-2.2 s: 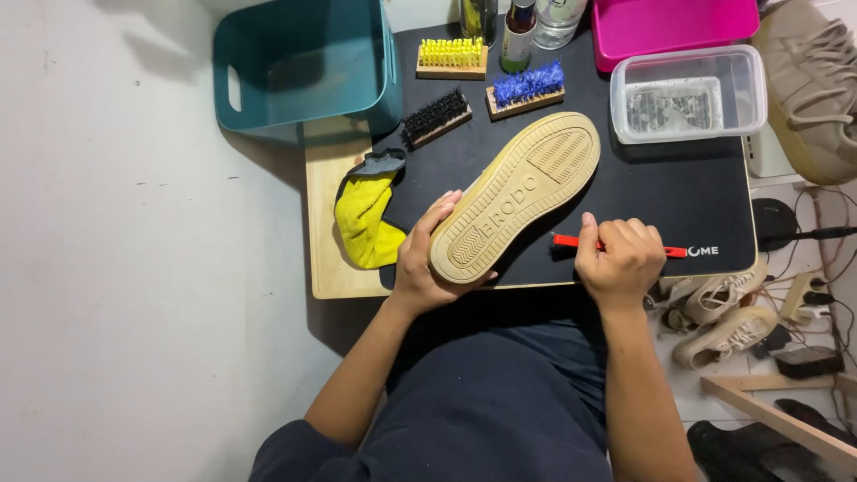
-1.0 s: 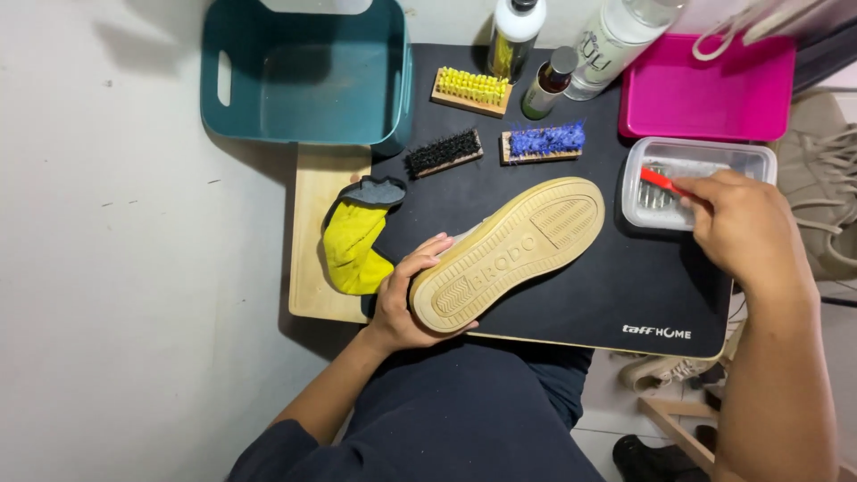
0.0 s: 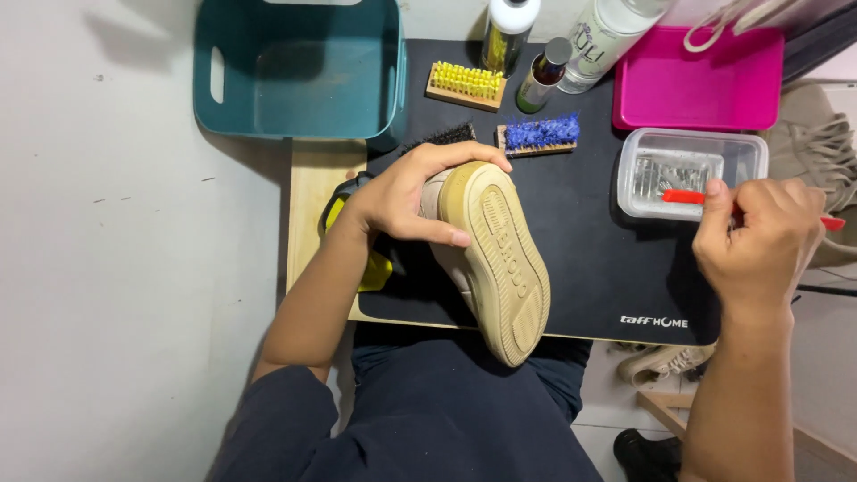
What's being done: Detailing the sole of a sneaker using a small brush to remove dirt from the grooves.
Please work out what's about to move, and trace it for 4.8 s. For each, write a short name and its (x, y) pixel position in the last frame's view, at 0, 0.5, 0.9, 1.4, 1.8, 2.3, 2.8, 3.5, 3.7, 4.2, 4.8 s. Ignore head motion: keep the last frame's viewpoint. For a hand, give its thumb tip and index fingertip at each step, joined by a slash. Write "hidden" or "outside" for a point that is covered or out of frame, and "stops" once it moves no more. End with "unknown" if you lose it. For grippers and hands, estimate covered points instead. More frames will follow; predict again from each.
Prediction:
beige sneaker with tan BRODO sole: (493, 257) (507, 270) (501, 272) (501, 276) (499, 282) stops
small red detailing brush: (753, 209) (613, 217) (564, 168) (568, 157) (530, 172) (541, 166) (563, 148) (542, 177) (550, 171) (560, 174) (565, 219)
left hand: (470, 240)/(504, 173) (478, 156)/(521, 176) (465, 153)/(511, 178) (456, 151)/(511, 181) (460, 158)/(502, 192) (464, 150)/(505, 188) (472, 159)/(512, 186) (474, 161)/(505, 194) (476, 162)/(507, 195) (479, 163)/(518, 190) (482, 161)/(521, 190)
right hand: (720, 180)/(738, 228) (572, 189)/(593, 240) (523, 153)/(535, 185) (536, 139)/(549, 176) (496, 158)/(513, 194) (503, 154)/(522, 191) (523, 136)/(541, 172) (507, 163)/(526, 198) (516, 156)/(532, 192) (533, 155)/(544, 193) (534, 193)/(547, 223)

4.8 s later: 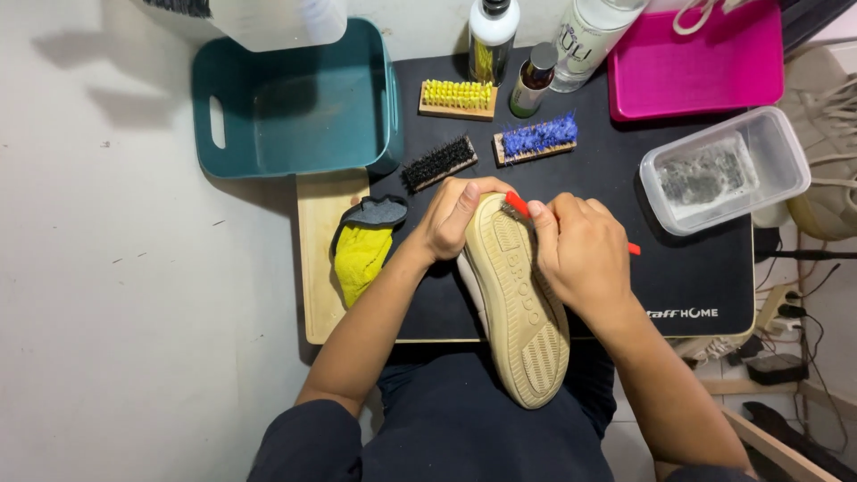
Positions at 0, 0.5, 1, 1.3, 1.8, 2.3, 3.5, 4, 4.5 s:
beige sneaker with tan BRODO sole: (516, 299) (516, 301) (519, 302) (519, 306) (516, 304) (522, 300) (534, 296) stops
small red detailing brush: (572, 225) (708, 257) (655, 255) (551, 257) (551, 246) (564, 257) (574, 254) (556, 239) (559, 243)
clear plastic container: (723, 171) (725, 170) (703, 162) stops
left hand: (478, 179)/(523, 201) (476, 188)/(518, 207) (476, 188)/(519, 206) (482, 189)/(528, 208) (484, 185)/(529, 210) (495, 185)/(535, 208) (507, 184)/(544, 205) stops
right hand: (537, 202)/(554, 230) (711, 240)/(691, 211) (622, 252)/(637, 201) (568, 267)/(531, 227) (567, 267)/(527, 232) (577, 279)/(544, 240) (580, 269)/(554, 238) (562, 247)/(534, 219) (565, 257)/(536, 226)

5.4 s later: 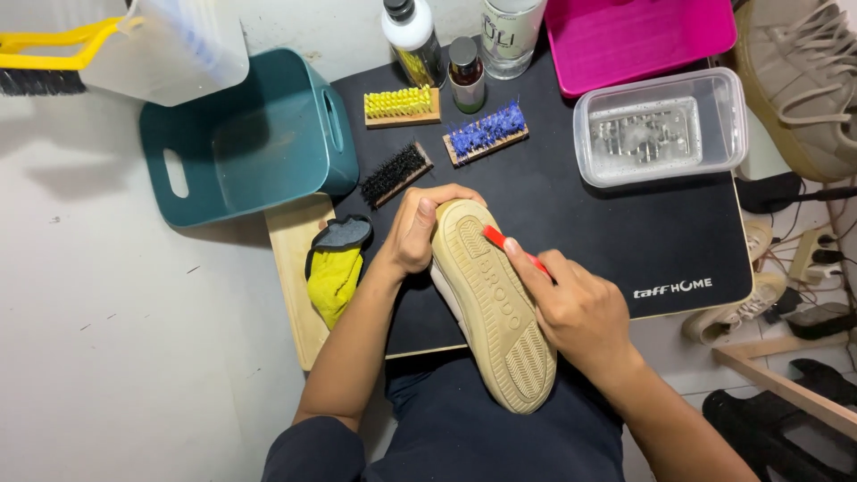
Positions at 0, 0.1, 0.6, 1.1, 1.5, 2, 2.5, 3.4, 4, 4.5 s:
beige sneaker with tan BRODO sole: (493, 305) (495, 307) (495, 301) (497, 299) (498, 299) (495, 301) (490, 320) (483, 337) (482, 340) (480, 332)
small red detailing brush: (533, 262) (533, 260) (505, 235) (513, 237) (510, 235) (537, 249) (573, 276) (645, 263) (654, 153) (702, 180)
left hand: (431, 192)/(490, 205) (436, 194)/(491, 206) (432, 193)/(494, 203) (429, 190)/(492, 204) (423, 192)/(493, 203) (419, 202)/(494, 207) (415, 219)/(495, 224) (429, 234)/(493, 236) stops
right hand: (548, 280)/(511, 247) (545, 276)/(508, 244) (515, 248)/(480, 219) (522, 247)/(483, 218) (512, 247)/(483, 217) (546, 262)/(510, 235) (587, 288)/(550, 262) (662, 262)/(645, 239) (689, 162)/(637, 141) (714, 184)/(700, 163)

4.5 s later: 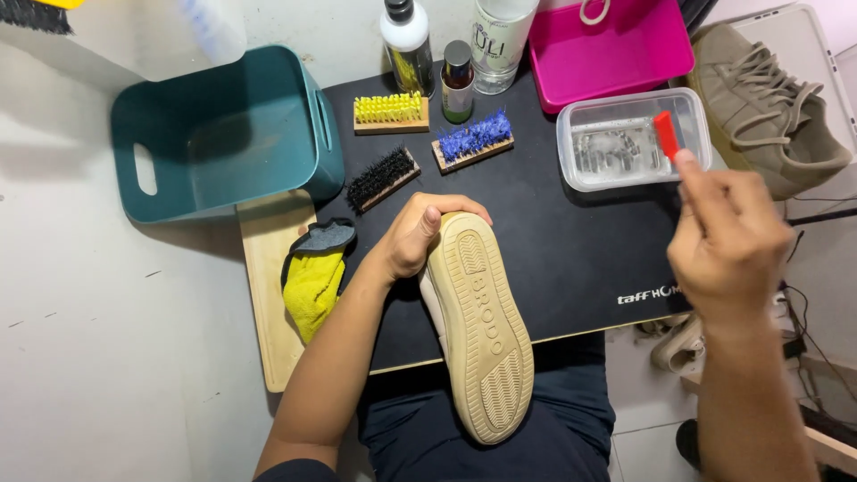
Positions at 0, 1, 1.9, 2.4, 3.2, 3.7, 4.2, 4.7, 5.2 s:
beige sneaker with tan BRODO sole: (478, 324) (452, 344) (453, 344) (456, 343) (460, 341) (461, 341) (463, 340) stops
small red detailing brush: (686, 174) (537, 253) (529, 229) (544, 213) (527, 213) (517, 244) (534, 229) (556, 219) (533, 259)
left hand: (432, 209)/(487, 229) (450, 229)/(500, 255) (465, 223)/(486, 261) (468, 223)/(493, 263) (460, 228)/(484, 265) (461, 234)/(498, 262) (466, 232)/(486, 264) (460, 230)/(496, 263) (454, 231)/(499, 258)
right hand: (696, 179)/(685, 156) (493, 246)/(522, 265) (484, 221)/(508, 248) (501, 203)/(524, 232) (485, 208)/(512, 232) (473, 245)/(497, 265) (491, 222)/(512, 250) (518, 201)/(538, 237) (509, 234)/(521, 272)

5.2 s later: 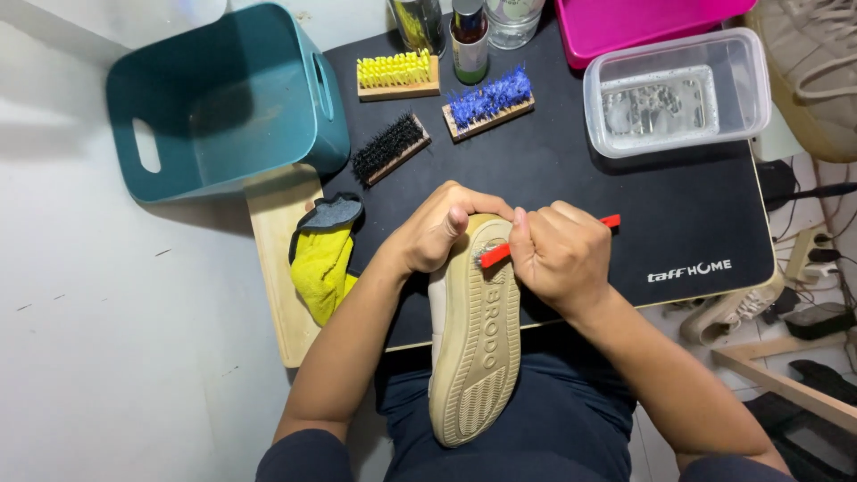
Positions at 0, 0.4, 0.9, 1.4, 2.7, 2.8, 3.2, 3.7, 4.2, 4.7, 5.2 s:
small red detailing brush: (549, 240) (563, 251) (590, 269) (562, 271) (548, 280) (547, 290) (549, 297) (557, 311) (555, 286) (547, 279) (555, 306)
left hand: (458, 212)/(512, 239) (458, 211)/(523, 235) (466, 208)/(526, 238) (471, 214)/(531, 239) (478, 209)/(524, 242) (478, 209)/(524, 242) (483, 209)/(525, 243) (484, 212)/(524, 243) (482, 211)/(525, 241) (481, 210)/(522, 241) (489, 212)/(523, 246)
right hand: (522, 212)/(536, 254) (531, 221)/(545, 258) (561, 235)/(575, 272) (548, 249)/(553, 259) (564, 293)/(531, 252) (564, 322)/(529, 263) (562, 331)/(531, 268) (575, 350)/(543, 286) (572, 306)/(539, 258) (572, 306)/(528, 250) (569, 341)/(538, 280)

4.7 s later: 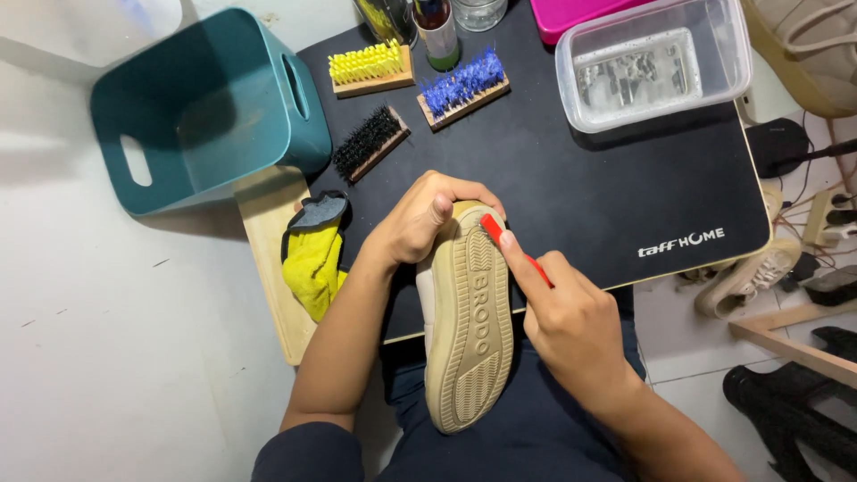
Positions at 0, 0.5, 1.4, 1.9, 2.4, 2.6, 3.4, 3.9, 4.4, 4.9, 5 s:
beige sneaker with tan BRODO sole: (467, 315) (466, 318) (467, 320) (468, 317) (445, 327) (425, 351) (440, 344) (444, 337) stops
small red detailing brush: (529, 262) (540, 289) (547, 284) (529, 263) (587, 319) (587, 339) (513, 215) (491, 217) (516, 174) (521, 178) (511, 203)
left hand: (443, 199)/(500, 226) (451, 201)/(501, 230) (451, 201)/(501, 231) (450, 203)/(501, 229) (414, 188)/(488, 234) (411, 206)/(488, 256) (423, 201)/(484, 241) (439, 196)/(469, 240) (439, 198)/(479, 241) (442, 193)/(483, 239) (438, 198)/(477, 243)
right hand: (557, 287)/(507, 235) (556, 323)/(521, 264) (565, 305)/(525, 259) (555, 285)/(504, 237) (572, 317)/(564, 288) (575, 334)/(563, 307) (471, 215)/(501, 233) (449, 223)/(479, 238) (474, 179)/(507, 192) (479, 183)/(510, 199) (459, 209)/(494, 228)

